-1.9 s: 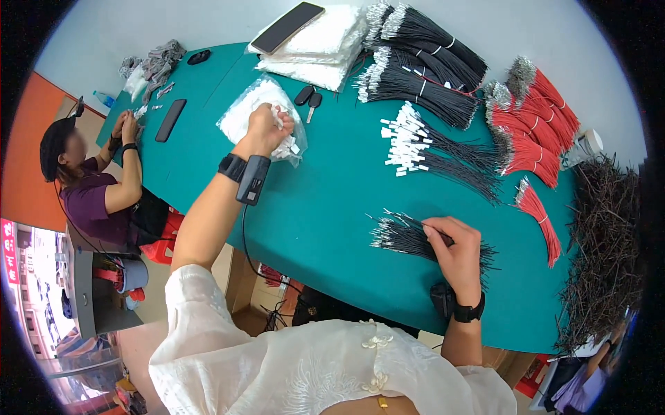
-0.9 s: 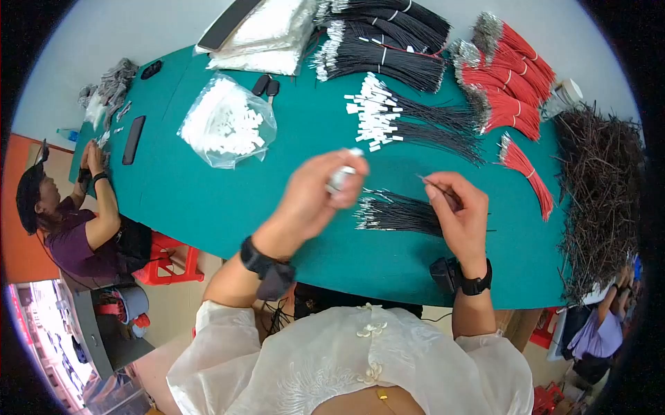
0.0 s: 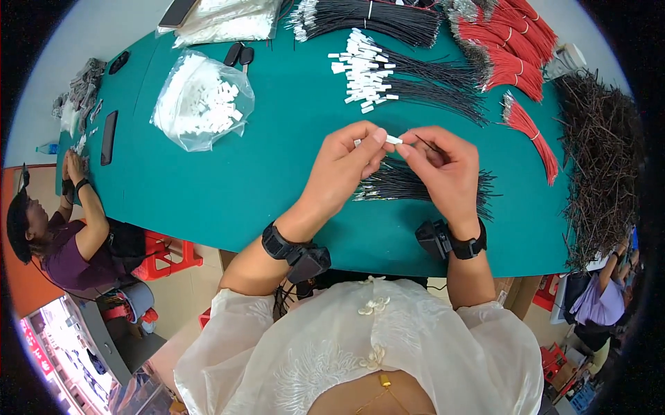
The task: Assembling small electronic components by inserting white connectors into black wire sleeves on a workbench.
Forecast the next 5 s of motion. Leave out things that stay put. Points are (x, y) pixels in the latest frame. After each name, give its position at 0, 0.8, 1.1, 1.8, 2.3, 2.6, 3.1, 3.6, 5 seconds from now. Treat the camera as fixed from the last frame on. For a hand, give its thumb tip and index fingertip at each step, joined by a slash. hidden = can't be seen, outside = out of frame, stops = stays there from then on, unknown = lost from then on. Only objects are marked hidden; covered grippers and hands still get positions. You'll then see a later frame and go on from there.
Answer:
handful of white connectors: (359, 143) (353, 152) (348, 136) (344, 133) (347, 136) (346, 138) (356, 146) (355, 145) (344, 139)
black wire: (430, 146) (424, 145) (435, 145) (441, 147) (442, 151) (441, 153) (442, 155) (439, 161) (438, 152)
white connector: (393, 140) (375, 126) (383, 127) (384, 127) (384, 132) (385, 135) (397, 148) (395, 148) (385, 134)
left hand: (380, 127)/(390, 151) (366, 123)/(376, 137) (373, 127)/(379, 133) (376, 130)/(373, 131) (377, 135)/(373, 135) (379, 136)/(374, 138) (390, 148)/(387, 148) (385, 143)/(389, 146) (373, 131)/(376, 135)
right hand: (403, 147)/(404, 139) (413, 142)/(409, 134) (419, 142)/(419, 133) (423, 140)/(428, 137) (424, 144)/(427, 143) (420, 146)/(423, 145) (410, 153)/(415, 145) (413, 157)/(415, 145) (421, 148)/(426, 145)

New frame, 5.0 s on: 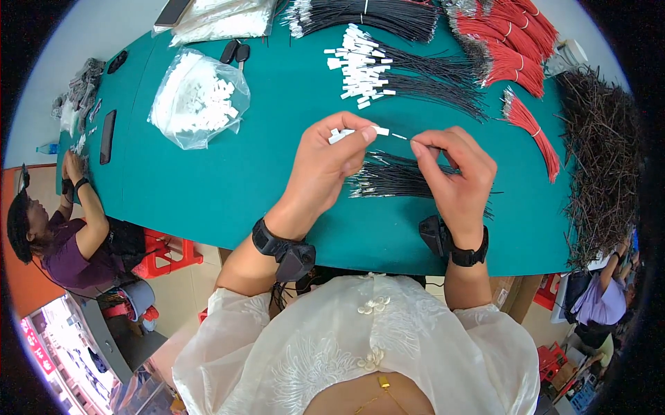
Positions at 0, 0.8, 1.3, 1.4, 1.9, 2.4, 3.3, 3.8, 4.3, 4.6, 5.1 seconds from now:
handful of white connectors: (340, 136) (340, 135) (340, 135) (342, 137) (351, 144) (341, 136) (358, 148) (354, 139) (350, 136) stops
black wire: (436, 148) (434, 150) (435, 151) (436, 152) (433, 158) (437, 137) (417, 121) stops
white connector: (381, 131) (381, 131) (381, 131) (383, 133) (389, 144) (395, 122) (390, 105) stops
left hand: (369, 128)/(372, 131) (370, 128)/(371, 132) (372, 131)/(371, 132) (373, 131)/(372, 132) (382, 143)/(377, 144) (370, 127)/(374, 131) (361, 118)/(386, 117) (369, 125)/(389, 122) (374, 131)/(386, 119) (373, 130)/(380, 123) (374, 133)/(375, 132)
right hand: (419, 145)/(424, 142) (417, 146)/(420, 140) (416, 148)/(420, 142) (417, 147)/(419, 141) (410, 150)/(412, 144) (419, 136)/(420, 127) (413, 148)/(417, 144) (418, 146)/(419, 139) (418, 142)/(423, 136) stops

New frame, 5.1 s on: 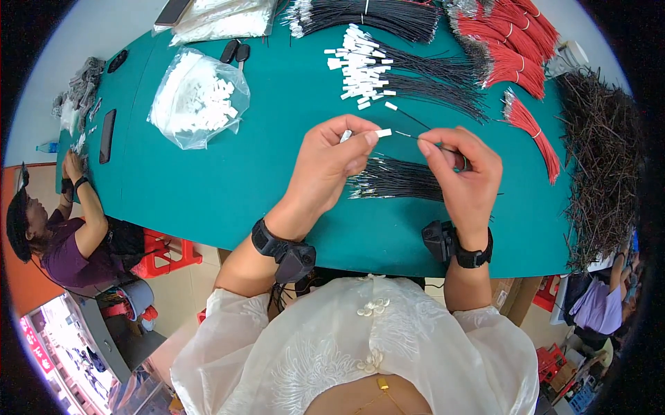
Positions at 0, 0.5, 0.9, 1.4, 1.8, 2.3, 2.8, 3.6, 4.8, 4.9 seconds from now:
black wire: (439, 146) (438, 147) (435, 151) (433, 155) (442, 139) (417, 126) stops
black wire: hidden hidden hidden hidden hidden hidden (414, 172) (428, 151) (434, 149) (434, 149)
white connector: (383, 133) (384, 137) (387, 142) (389, 144) (399, 127) (395, 114) stops
left hand: (374, 134)/(375, 132) (375, 138)/(372, 139) (378, 143)/(375, 144) (381, 146)/(377, 146) (374, 132)/(379, 131) (346, 111)/(369, 111) (342, 105)/(363, 104) (366, 122)/(375, 113) (372, 130)/(376, 123) (372, 130)/(376, 123)
right hand: (424, 145)/(426, 139) (424, 148)/(428, 140) (420, 150)/(423, 144) (411, 152)/(415, 147) (420, 137)/(424, 128) (405, 171)/(404, 162) (404, 170)/(407, 166) (409, 144)/(411, 136) (416, 143)/(421, 139) (416, 143)/(420, 139)

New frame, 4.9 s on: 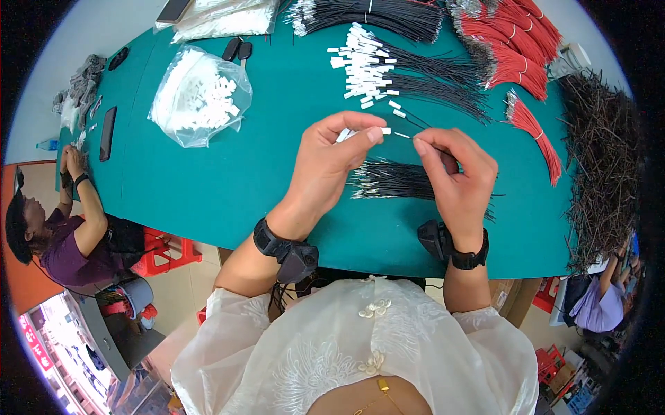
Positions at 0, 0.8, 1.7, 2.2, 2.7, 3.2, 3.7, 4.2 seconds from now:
handful of white connectors: (345, 135) (347, 136) (351, 139) (353, 141) (356, 143) (354, 142) (356, 144) (343, 134)
black wire: (439, 149) (441, 147) (444, 149) (439, 154) (438, 157) (434, 159) (432, 165) (428, 151)
white connector: (386, 131) (385, 133) (390, 140) (392, 143) (394, 144) (392, 144) (393, 150) (378, 135)
left hand: (376, 130)/(380, 122) (377, 133)/(376, 129) (381, 139)/(379, 136) (384, 144)/(382, 139) (383, 143)/(383, 140) (382, 142)/(382, 141) (383, 145)/(383, 146) (373, 131)/(374, 132)
right hand: (421, 143)/(425, 139) (425, 144)/(427, 137) (424, 153)/(423, 143) (416, 152)/(417, 145) (418, 152)/(419, 146) (416, 150)/(417, 145) (411, 156)/(410, 150) (420, 150)/(420, 142)

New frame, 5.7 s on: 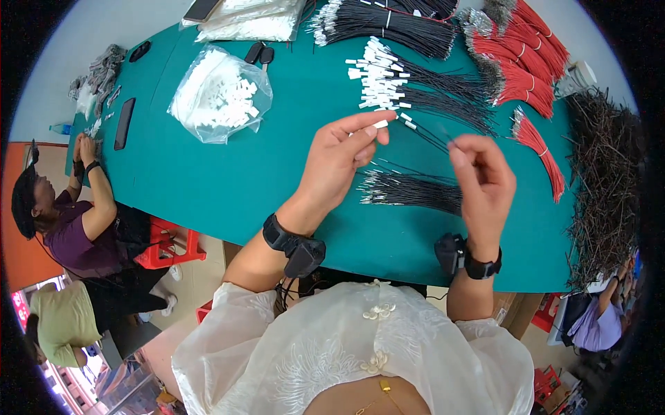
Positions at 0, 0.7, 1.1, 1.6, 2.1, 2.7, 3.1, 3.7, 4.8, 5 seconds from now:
handful of white connectors: (355, 133) (354, 139) (356, 139) (358, 142) (361, 146) (366, 151) (365, 151) (346, 144) (363, 140) (360, 141)
black wire: (457, 148) (446, 159) (447, 158) (444, 161) (442, 162) (443, 161) (441, 167) (447, 148) hidden hidden
white connector: (380, 124) (385, 134) (392, 138) (395, 142) (399, 146) (403, 152) (400, 152) (393, 120) stops
left hand: (377, 126)/(391, 117) (383, 135)/(387, 128) (382, 135)/(385, 133) unknown
right hand: (455, 157)/(456, 150) (430, 154)/(429, 143) (430, 153)/(431, 147) (425, 157)/(426, 152) (421, 156)/(422, 153) (421, 157)/(423, 153) (417, 159)/(418, 155) (412, 172)/(414, 163) (429, 153)/(430, 148) (431, 151)/(432, 146)

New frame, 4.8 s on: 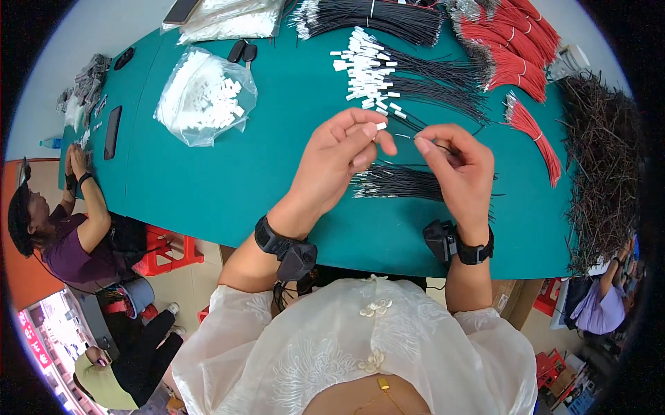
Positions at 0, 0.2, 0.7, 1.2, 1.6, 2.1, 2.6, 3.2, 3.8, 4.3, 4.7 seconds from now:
handful of white connectors: (351, 133) (348, 134) (350, 134) (351, 137) (352, 140) (352, 142) (356, 143) (357, 143) (336, 143) (346, 140) (351, 137)
black wire: (441, 146) (443, 147) (439, 147) (440, 150) (438, 155) (434, 157) (436, 154) (433, 157) (418, 128) (422, 120) (439, 125)
white connector: (380, 126) (379, 126) (386, 130) (389, 135) (391, 141) (392, 143) (394, 143) (394, 146) (388, 118) stops
left hand: (372, 123)/(390, 116) (371, 123)/(384, 119) (378, 130)/(384, 123) (382, 135)/(387, 129) (387, 143)/(390, 136) (387, 144)/(391, 139) (387, 143)/(390, 141) (390, 143)/(393, 141) (340, 106)/(352, 101) (346, 108)/(372, 108) (352, 109)/(373, 104)
right hand: (421, 143)/(422, 138) (423, 140)/(423, 136) (419, 141)/(422, 139) (419, 143)/(424, 143) (415, 147)/(420, 147) (412, 147)/(416, 147) (412, 147)/(416, 144) (408, 149)/(411, 145) (416, 162)/(417, 151) (425, 147)/(428, 138) (405, 174)/(404, 163)

